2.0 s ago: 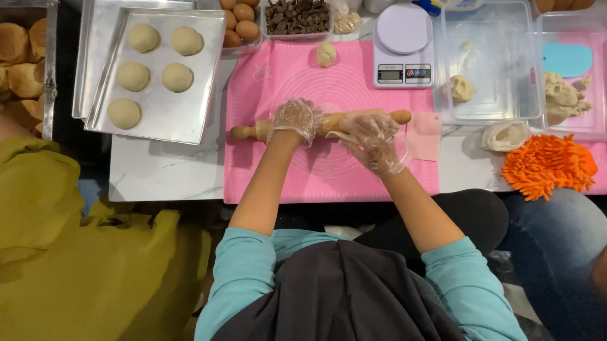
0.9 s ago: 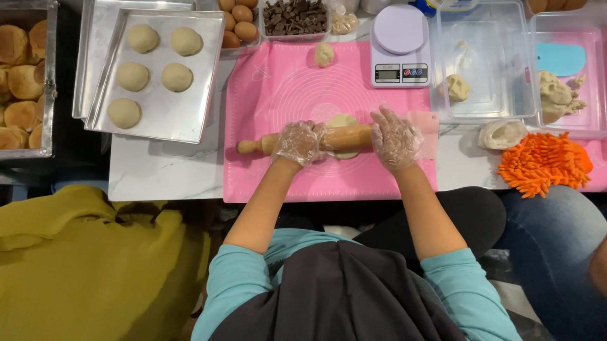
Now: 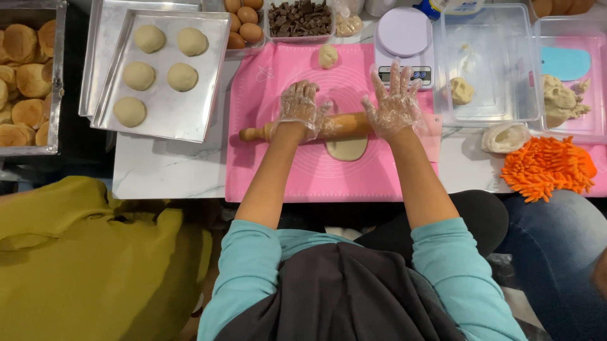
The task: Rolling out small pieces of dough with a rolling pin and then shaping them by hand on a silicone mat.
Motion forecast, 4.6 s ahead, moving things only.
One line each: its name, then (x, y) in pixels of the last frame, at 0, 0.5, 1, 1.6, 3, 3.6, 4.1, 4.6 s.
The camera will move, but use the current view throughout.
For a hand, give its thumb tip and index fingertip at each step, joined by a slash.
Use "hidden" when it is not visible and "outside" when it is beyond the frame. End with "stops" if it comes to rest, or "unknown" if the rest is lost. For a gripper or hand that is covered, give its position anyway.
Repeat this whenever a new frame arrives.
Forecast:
wooden rolling pin: (329, 127) (330, 140) (308, 124) (281, 127) (280, 129) (280, 129) (281, 129) (321, 140)
left hand: (328, 104)/(319, 89) (330, 137)/(322, 123) (311, 145)/(292, 128) (288, 138)/(270, 128) (337, 161)/(333, 133) (350, 164)/(349, 121) (300, 134)/(278, 109) (336, 156)/(332, 130)
right hand: (364, 96)/(373, 67) (374, 128)/(380, 110) (361, 137)/(364, 114) (334, 141)/(338, 116) (335, 152)/(341, 118) (349, 155)/(361, 120) (383, 127)/(386, 115) (380, 122)/(379, 105)

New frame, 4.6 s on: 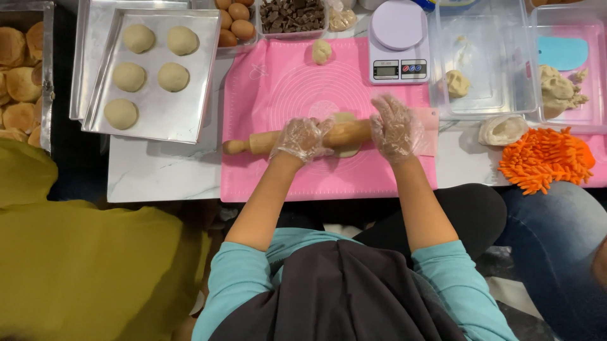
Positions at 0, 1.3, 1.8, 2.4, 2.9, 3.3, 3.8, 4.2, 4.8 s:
wooden rolling pin: (315, 137) (320, 118) (325, 134) (326, 141) (324, 146) (320, 144) (313, 115) (317, 129) (321, 155)
left hand: (331, 153)/(327, 127) (332, 97)/(318, 78) (348, 129)/(331, 110) (336, 142)/(327, 123) (317, 136)/(300, 131) (311, 132)/(299, 134) (299, 87)/(291, 86) (308, 122)/(300, 123) (316, 171)/(310, 143)
right hand: (374, 117)/(373, 100) (367, 82)/(377, 87) (375, 108)/(367, 93) (367, 167)/(380, 141) (367, 161)/(369, 133) (361, 124)/(362, 98) (338, 70)/(347, 46) (349, 104)/(354, 80) (361, 165)/(368, 139)

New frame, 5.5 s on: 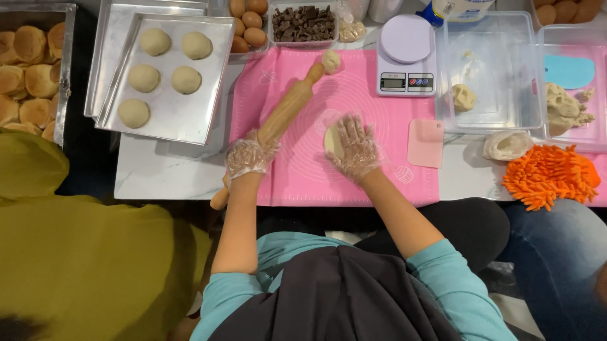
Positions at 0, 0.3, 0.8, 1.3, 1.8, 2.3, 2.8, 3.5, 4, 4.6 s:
small chocolate chunk: hidden hidden hidden hidden hidden hidden (349, 133) (344, 145) stops
left hand: (276, 149)/(257, 137) (273, 146)/(253, 135) (275, 137)/(252, 120) (292, 65)/(289, 59) (290, 23)/(287, 23) (276, 4)/(279, 4) (353, 136)/(349, 131) (338, 135)/(334, 124) (339, 137)/(341, 124) (333, 147)/(332, 142)
right hand: (325, 157)/(338, 123) (323, 160)/(333, 125) (343, 145)/(347, 118) (365, 127)/(368, 114) (367, 123)/(368, 112) (370, 118)/(369, 109) (368, 122)/(369, 116) (358, 146)/(361, 126) (345, 129)/(351, 120) (356, 142)/(358, 138)

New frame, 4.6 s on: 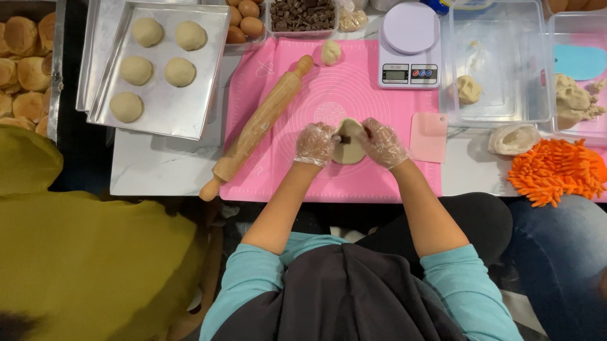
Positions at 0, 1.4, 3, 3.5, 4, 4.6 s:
left hand: (332, 141)/(331, 136) (343, 140)/(337, 133) (339, 118)/(368, 131) (353, 139)/(352, 129) (349, 138)/(351, 132) (344, 135)/(350, 132)
right hand: (355, 136)/(357, 131) (351, 141)/(349, 140) (341, 150)/(342, 126) (339, 149)/(339, 135) (339, 145)/(341, 132) (354, 136)/(353, 135)

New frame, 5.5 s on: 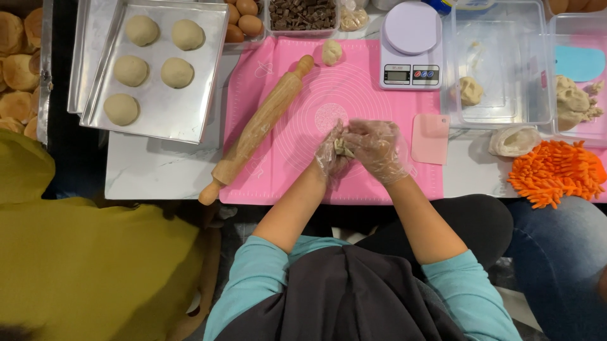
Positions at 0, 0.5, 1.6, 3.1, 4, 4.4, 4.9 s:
left hand: (339, 128)/(350, 129) (340, 123)/(347, 123) (343, 125)/(353, 122) (343, 121)/(349, 125) (336, 121)/(345, 128) (335, 118)/(346, 124) (316, 116)/(360, 113)

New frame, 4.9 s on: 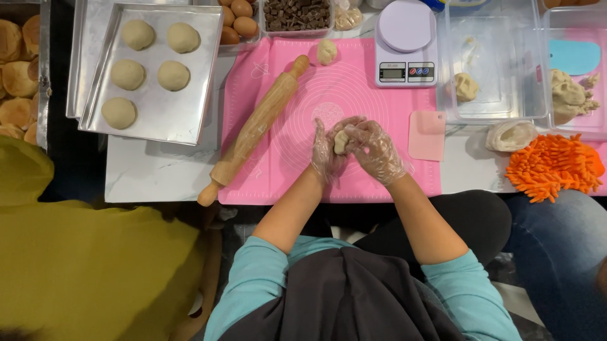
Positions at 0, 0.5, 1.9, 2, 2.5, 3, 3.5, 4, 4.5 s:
piece of pale dough: (341, 142) (344, 146) (341, 149) (343, 147) (359, 135) (352, 135) stops
left hand: (315, 117)/(360, 113) (344, 125)/(356, 117) (342, 143)/(351, 106) (338, 132)/(350, 106) (351, 135)/(365, 117) (356, 136)/(353, 117) (344, 131)/(346, 119) (337, 140)/(340, 133) (339, 150)/(344, 124)
right hand: (348, 140)/(347, 130) (348, 141)/(346, 134) (350, 140)/(347, 137) (351, 140)/(347, 137) (362, 132)/(363, 118) (347, 145)/(354, 120) (355, 137)/(356, 124) (348, 153)/(357, 120) (339, 151)/(354, 113)

